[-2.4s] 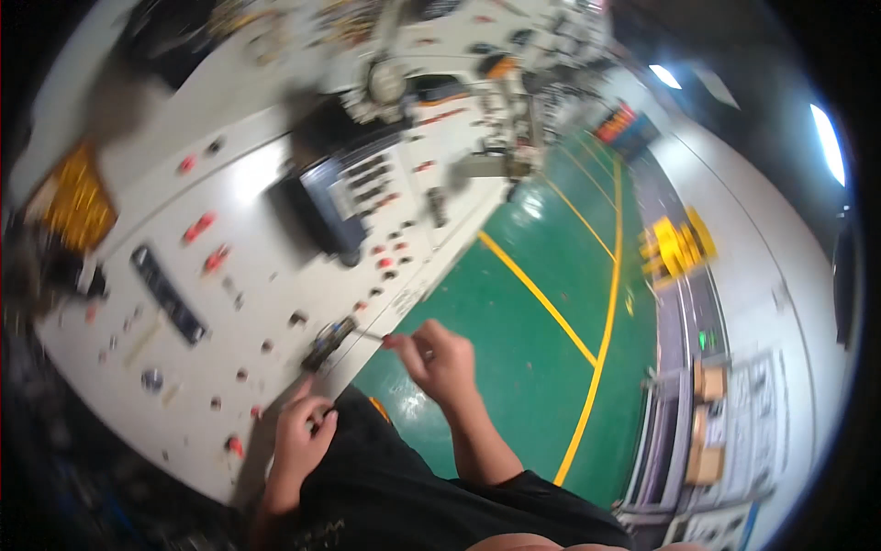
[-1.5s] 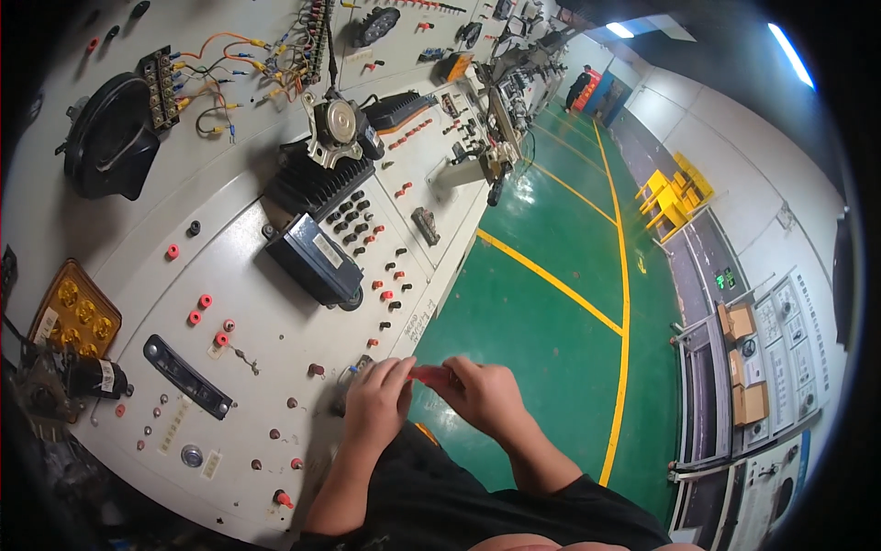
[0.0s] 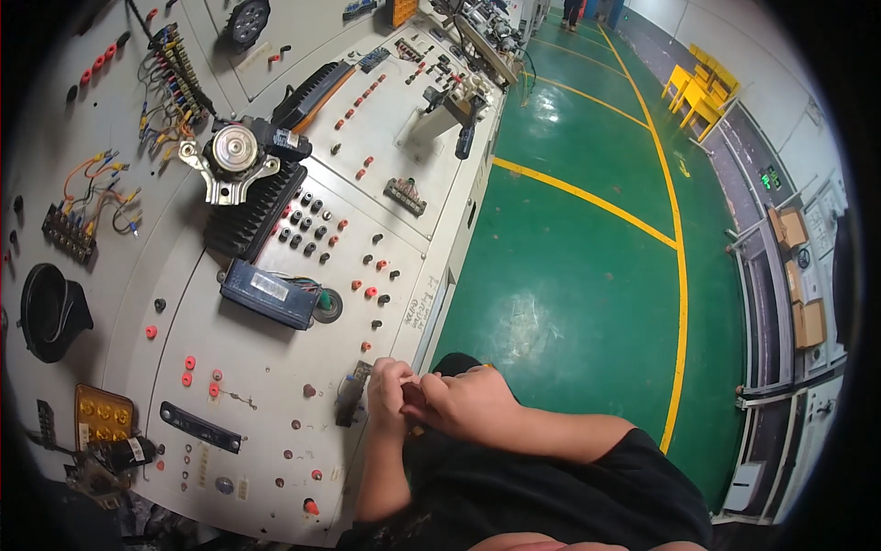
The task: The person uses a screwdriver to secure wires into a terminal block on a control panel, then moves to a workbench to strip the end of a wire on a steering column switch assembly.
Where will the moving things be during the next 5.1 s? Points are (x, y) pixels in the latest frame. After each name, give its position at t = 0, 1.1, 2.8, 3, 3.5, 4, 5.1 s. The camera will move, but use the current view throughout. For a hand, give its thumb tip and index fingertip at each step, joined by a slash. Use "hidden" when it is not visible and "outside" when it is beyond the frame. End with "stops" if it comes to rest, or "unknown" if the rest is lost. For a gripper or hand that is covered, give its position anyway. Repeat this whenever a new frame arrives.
red-handled screwdriver: (410, 390) hidden (653, 214) (657, 220) (621, 132) (563, 50) (524, 15)
left hand: (423, 380)/(403, 371) (444, 322)/(418, 304) (535, 211)/(527, 217) (542, 126)/(542, 130) (532, 119)/(530, 125) (552, 64)/(554, 70) (522, 14)/(525, 17)
right hand: (410, 409)/(439, 395) (628, 361)/(631, 360) (650, 211)/(648, 216) (654, 219)/(655, 221) (624, 129)/(619, 136) (569, 52)/(567, 55) outside

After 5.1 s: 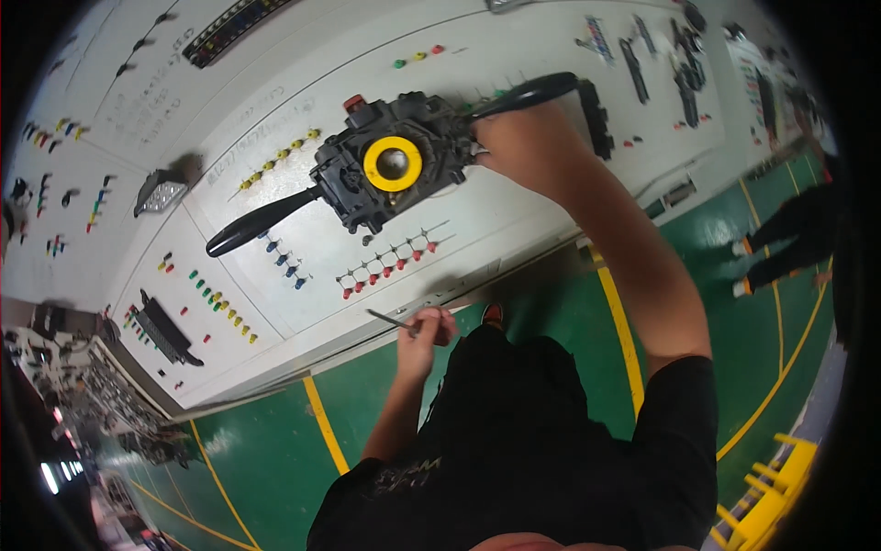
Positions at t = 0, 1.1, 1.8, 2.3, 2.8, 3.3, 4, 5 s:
red-handled screwdriver: (406, 326) (498, 456) hidden hidden (444, 379) (498, 392) (511, 391) (461, 372)
black-headed keys on wire tether: (478, 149) (484, 262) (470, 233) (504, 209) (545, 172) (532, 141) (492, 137) (484, 121)
left hand: (433, 307)/(446, 316) (512, 431)/(521, 434) (451, 485)/(459, 485) (492, 463)/(494, 467) (461, 376)/(462, 379) (511, 385)/(513, 388) (524, 385)/(526, 389) (475, 368)/(477, 372)
right hand: (483, 155)/(488, 136) (492, 281)/(491, 289) (467, 232)/(452, 237) (500, 203)/(486, 205) (542, 194)/(544, 171) (528, 159)/(523, 150) (495, 145)/(472, 134) (497, 122)/(466, 106)

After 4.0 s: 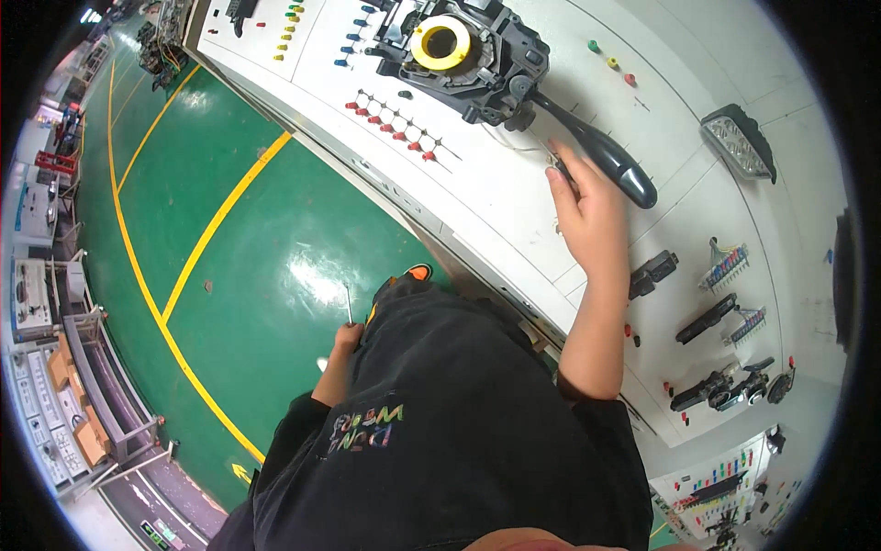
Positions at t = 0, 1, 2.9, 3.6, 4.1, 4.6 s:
red-handled screwdriver: (350, 314) (347, 259) (336, 263) (352, 252) (347, 255) hidden
black-headed keys on wire tether: (560, 165) (573, 149) (539, 200) hidden hidden hidden
left hand: (361, 323)/(359, 328) (356, 269)/(353, 273) (346, 270)/(345, 275) (356, 262)/(354, 266) (351, 277)/(349, 275) (472, 342)/(467, 335)
right hand: (552, 169)/(554, 145) (578, 163)/(580, 127) (552, 160)/(542, 187) (515, 154)/(526, 163) (505, 250)/(523, 260) (443, 512)/(440, 511)

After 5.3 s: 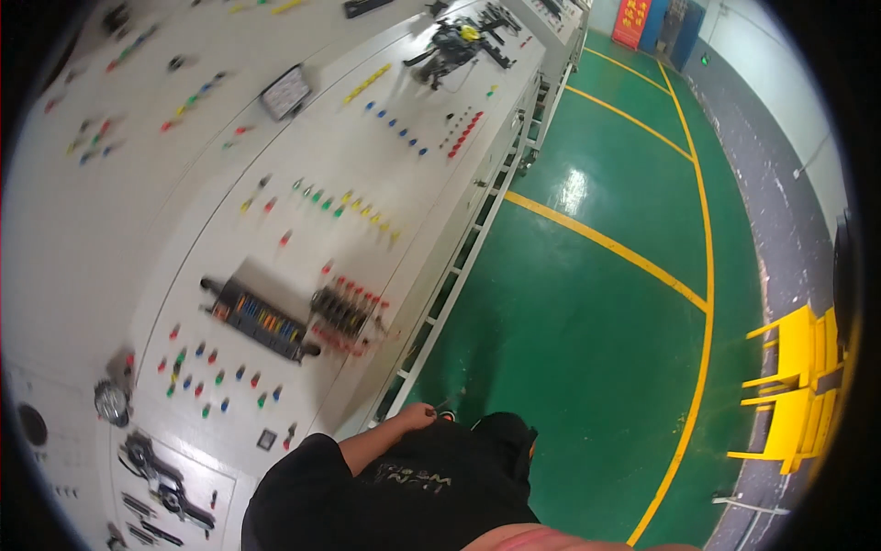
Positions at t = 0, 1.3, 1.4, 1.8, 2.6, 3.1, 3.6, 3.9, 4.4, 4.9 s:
red-handled screwdriver: hidden (448, 120) (443, 122) (472, 130) (666, 273) (593, 265) (630, 266) (616, 265) (564, 239) (476, 72)
left hand: (436, 417)/(432, 415) (433, 108)/(438, 112) (433, 109)/(436, 112) (464, 112)/(454, 116) (662, 263)/(666, 266) (593, 253)/(591, 258) (623, 255)/(625, 258) (615, 256)/(615, 258) (570, 235)/(568, 240) (473, 74)/(465, 69)
right hand: (525, 506)/(521, 513) (467, 63)/(457, 59) (463, 65)/(453, 63) (458, 66)/(447, 66) (459, 70)/(451, 75) (461, 69)/(459, 72) (462, 68)/(457, 68) (458, 60)/(454, 63) (454, 62)/(452, 65) (467, 70)/(460, 67)

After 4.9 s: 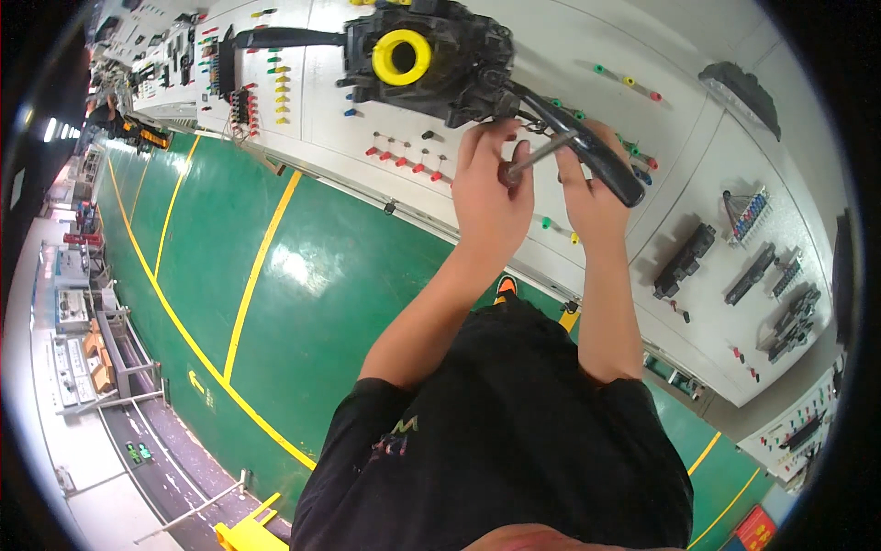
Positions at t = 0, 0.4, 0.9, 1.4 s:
left hand: (524, 153)/(517, 127) (533, 152)/(525, 139) (535, 155)/(528, 149) (539, 164)/(530, 151)

